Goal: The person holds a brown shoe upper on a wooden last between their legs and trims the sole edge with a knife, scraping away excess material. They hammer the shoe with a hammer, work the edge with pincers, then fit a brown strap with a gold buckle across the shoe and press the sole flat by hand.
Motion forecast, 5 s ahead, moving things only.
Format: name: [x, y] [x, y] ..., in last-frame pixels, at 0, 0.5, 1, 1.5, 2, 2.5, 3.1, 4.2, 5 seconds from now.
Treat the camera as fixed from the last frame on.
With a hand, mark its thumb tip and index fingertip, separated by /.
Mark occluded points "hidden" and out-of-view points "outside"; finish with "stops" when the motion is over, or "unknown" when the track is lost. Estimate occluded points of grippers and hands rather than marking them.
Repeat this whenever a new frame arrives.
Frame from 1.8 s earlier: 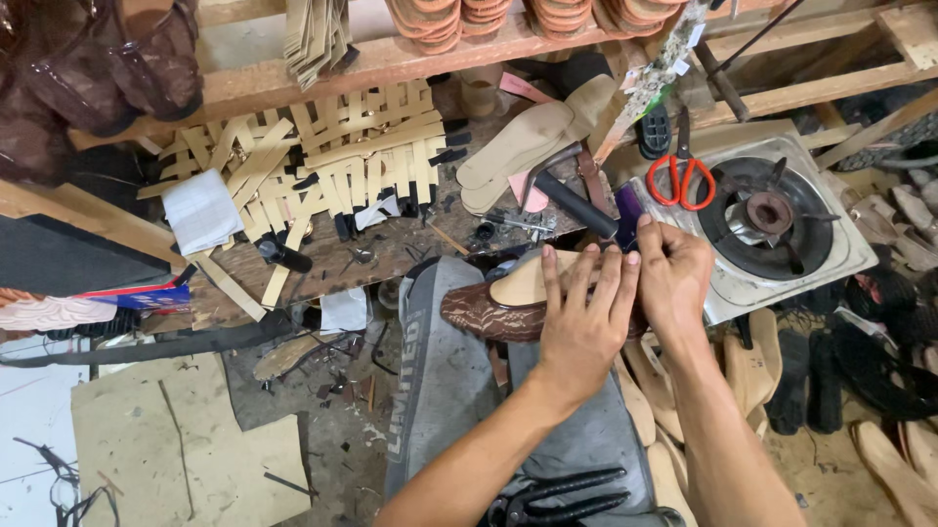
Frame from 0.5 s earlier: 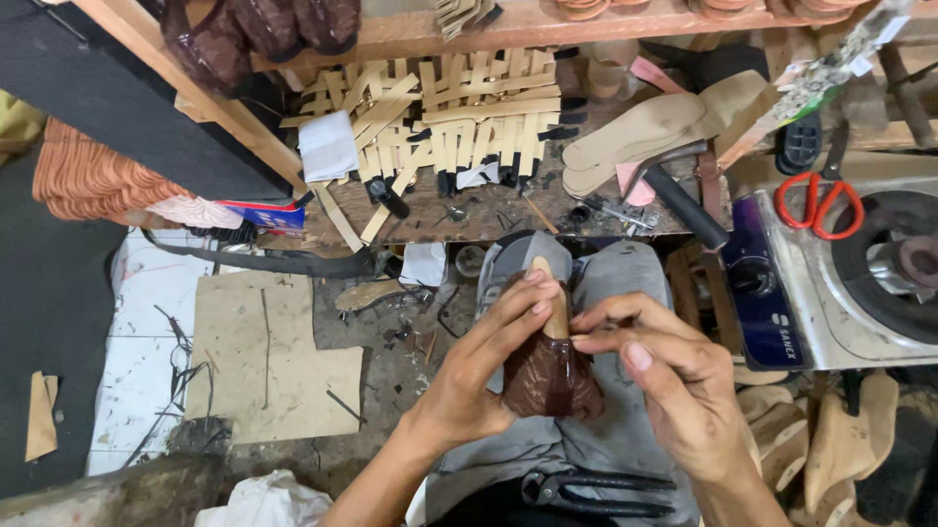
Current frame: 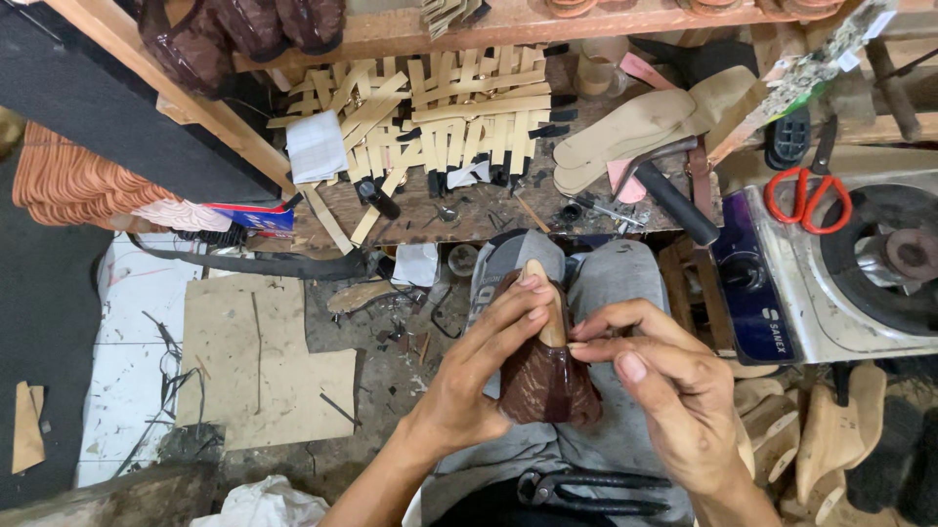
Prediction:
brown lace shoe on wooden last: [547, 360] [637, 285] [556, 283] [558, 285] [575, 280] [583, 274] [580, 264] [587, 251] [602, 253]
black-handled metal pincers: [583, 493] [583, 493] [583, 493] [547, 450] [588, 378] [586, 366] [594, 366] [554, 332] [578, 346]
left hand: [549, 391]/[546, 309] [590, 329]/[607, 244] [512, 320]/[514, 259] [504, 282]/[508, 271] [523, 331]/[531, 289] [529, 336]/[540, 296] [521, 331]/[540, 274] [504, 319]/[545, 258] [523, 323]/[552, 262]
right hand: [622, 360]/[583, 350] [684, 295]/[717, 252] [588, 402]/[584, 374] [544, 472]/[554, 450] [574, 404]/[572, 391] [576, 387]/[594, 373] [571, 388]/[574, 378] [564, 367]/[574, 354] [574, 383]/[590, 369]

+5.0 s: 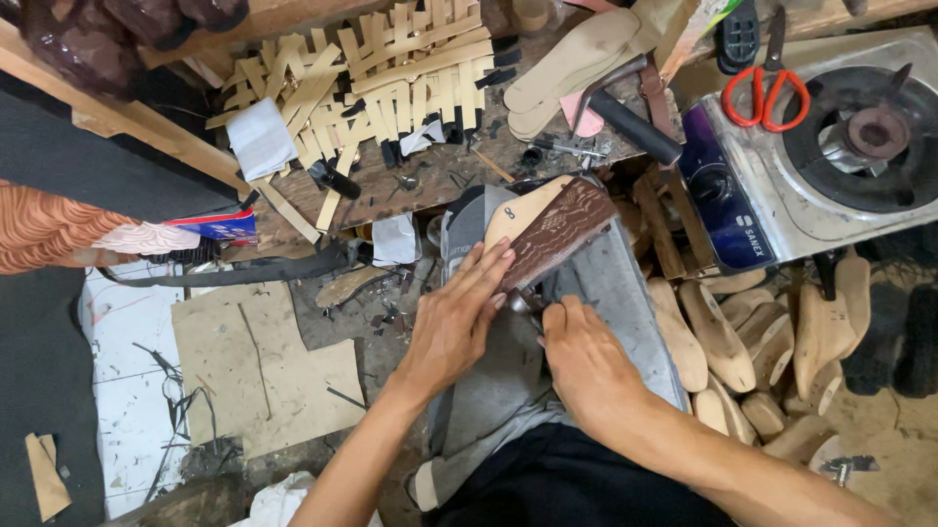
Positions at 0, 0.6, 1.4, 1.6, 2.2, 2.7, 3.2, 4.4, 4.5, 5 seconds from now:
brown lace shoe on wooden last: [545, 234] [541, 225] [547, 211] [549, 212] [563, 202] [572, 197] [577, 191] [584, 175] [591, 176] [566, 214]
black-handled metal pincers: [532, 312] [530, 302] [540, 282] [548, 280] [570, 261] [580, 247] [595, 239] [593, 408] stops
cobbler's hammer with black grip: [623, 120] [623, 120] [623, 120] [623, 120] [623, 120] [623, 120] [623, 120] [623, 120] [625, 102] [658, 87]
left hand: [495, 300]/[508, 249] [495, 276]/[510, 233] [509, 258]/[521, 217] [511, 262]/[521, 217] [539, 240]/[543, 197] [551, 229]/[558, 182] [563, 216]/[574, 168] [581, 200]/[600, 142] [592, 198]/[609, 140] [523, 270]/[513, 202]
right hand: [545, 339]/[555, 325] [566, 333]/[558, 315] [571, 308]/[573, 296] [569, 302]/[578, 289] [596, 287]/[596, 270] [609, 274]/[609, 257] [630, 267]/[627, 249] [662, 197]/[644, 207] [683, 82]/[672, 92] [651, 77]/[678, 51]

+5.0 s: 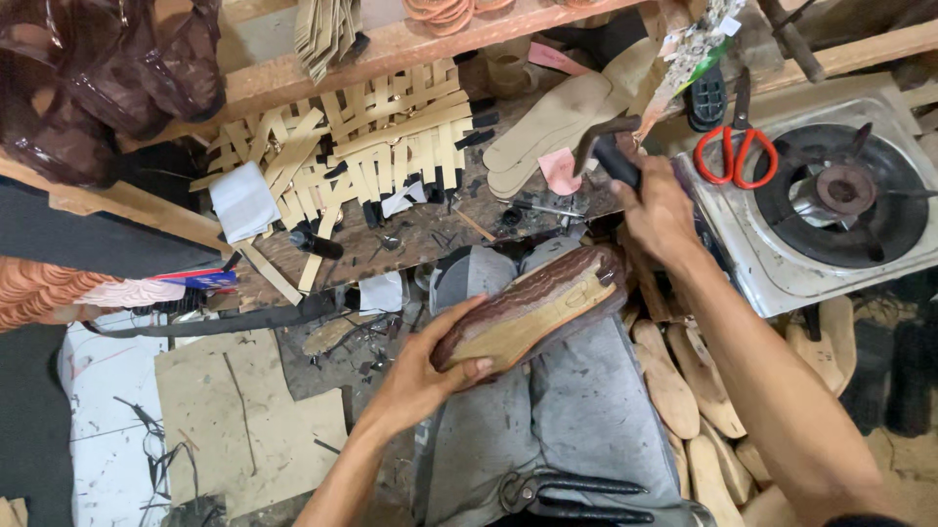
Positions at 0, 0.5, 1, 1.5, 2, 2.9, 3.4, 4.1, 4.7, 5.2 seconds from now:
brown lace shoe on wooden last: [531, 312] [549, 319] [552, 319] [556, 309] [549, 309] [532, 317] [519, 317] [492, 282] [478, 297] [464, 306]
cobbler's hammer with black grip: [617, 161] [641, 344] [677, 399] [596, 366] [560, 377] [613, 339] [619, 326] [580, 161] [590, 175] [590, 175]
left hand: [492, 368]/[482, 299] [517, 359]/[514, 299] [519, 361]/[515, 297] [518, 366]/[505, 307] [506, 363]/[502, 305] [502, 368]/[495, 313] [495, 364]/[488, 310] [428, 336]/[432, 277] [402, 322]/[421, 283] [397, 320]/[505, 301]
right hand: [604, 177]/[626, 154] [626, 368]/[641, 354] [610, 390]/[617, 374] [575, 400]/[585, 384] [555, 408]/[568, 374] [593, 368]/[600, 359] [604, 353]/[612, 338] [588, 180]/[602, 150] [545, 321]/[553, 294] [580, 348]/[572, 335]

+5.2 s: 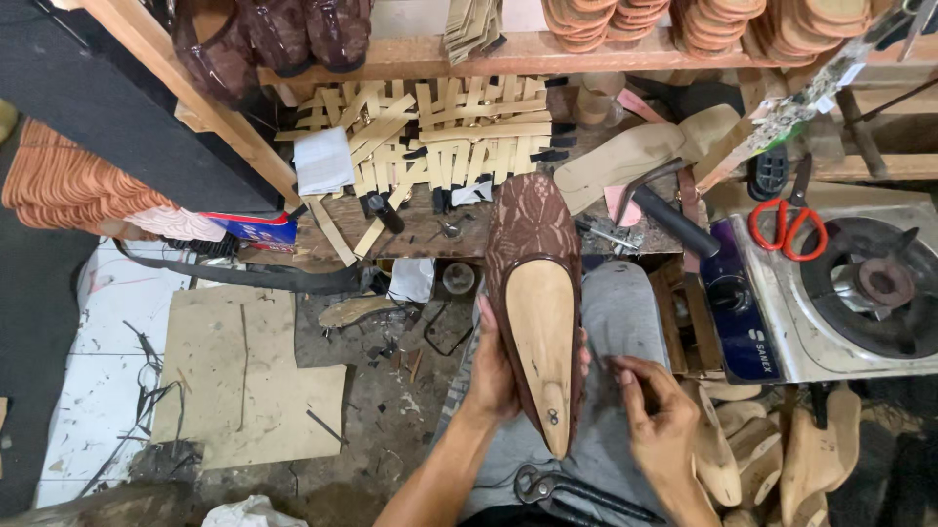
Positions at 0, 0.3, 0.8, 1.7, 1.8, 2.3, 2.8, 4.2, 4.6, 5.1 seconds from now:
brown lace shoe on wooden last: [535, 305] [542, 303] [534, 291] [479, 338] [521, 378] [633, 456] [634, 431] [578, 309] [580, 306] [568, 312]
black-handled metal pincers: [577, 498] [577, 498] [577, 498] [577, 498] [577, 498] hidden hidden [610, 393] [618, 352] [585, 375]
left hand: [472, 302]/[572, 310] [483, 281]/[566, 282] [484, 262]/[546, 259] [542, 371]/[512, 327] [549, 389]/[533, 339] [561, 448]/[563, 438] [617, 415]/[620, 380] [557, 327]/[570, 295] [551, 333]/[562, 299] [523, 347]/[532, 315]
right hand: [627, 372]/[621, 359] [626, 377]/[620, 367] [622, 365]/[614, 353] [667, 376]/[648, 366] [718, 342]/[671, 375] [790, 375]/[699, 404] [696, 325]/[654, 361] [595, 388]/[580, 372] [600, 360]/[620, 364] [572, 395]/[576, 385]

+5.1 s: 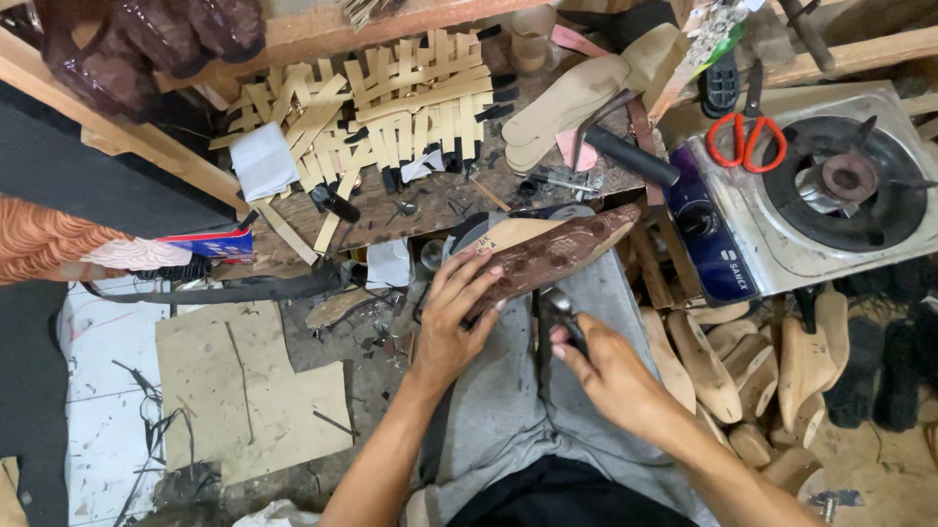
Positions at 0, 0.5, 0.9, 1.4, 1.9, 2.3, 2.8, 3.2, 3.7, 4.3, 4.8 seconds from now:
brown lace shoe on wooden last: [539, 256] [537, 254] [544, 253] [545, 245] [550, 242] [555, 235] [560, 229] [554, 237] [553, 233] [538, 254] [548, 251]
black-handled metal pincers: [566, 322] [537, 324] [532, 321] [540, 299] [556, 279] [563, 268] [562, 263] [571, 260] [572, 259] [578, 457] [578, 451]
left hand: [498, 306]/[499, 267] [495, 310]/[498, 275] [506, 304]/[499, 248] [514, 283]/[511, 231] [529, 269]/[524, 218] [534, 265]/[527, 215] [539, 254]/[542, 204] [547, 252]/[550, 204] [546, 248]/[552, 205] [553, 245]/[549, 217] [550, 288]/[555, 212]
right hand: [561, 347]/[565, 336] [530, 347]/[547, 338] [530, 331]/[545, 321] [570, 323]/[570, 309] [582, 308]/[583, 295] [590, 300]/[591, 286] [594, 295]/[596, 278] [603, 298]/[601, 275] [600, 287]/[605, 272] [589, 449]/[565, 415] [614, 147]/[624, 124]

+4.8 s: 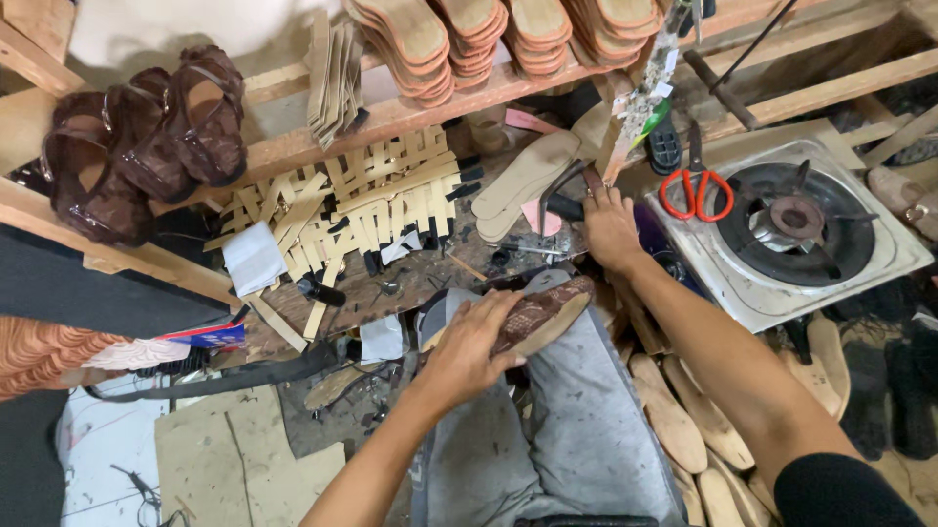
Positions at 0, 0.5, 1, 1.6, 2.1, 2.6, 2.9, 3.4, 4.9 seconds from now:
brown lace shoe on wooden last: [519, 322] [510, 319] [519, 309] [514, 309] [511, 306] [512, 311] [511, 314] [505, 318] [505, 343]
cobbler's hammer with black grip: [569, 203] [708, 379] [588, 338] [575, 354] [537, 339] [566, 340] [593, 331] [630, 315] [569, 228]
left hand: [526, 358]/[519, 284] [513, 335]/[524, 293] [503, 333]/[481, 285] [472, 332]/[462, 300] [468, 329]/[459, 295] [467, 334]/[457, 302] [467, 341]/[458, 305] [461, 350]/[452, 314] [441, 342]/[454, 316]
right hand: [572, 213]/[578, 192] [654, 366]/[649, 341] [570, 361]/[574, 342] [548, 363]/[549, 360] [531, 365]/[532, 349] [551, 362]/[560, 362] [577, 354]/[582, 363] [612, 329]/[611, 342] [562, 364]/[542, 310]

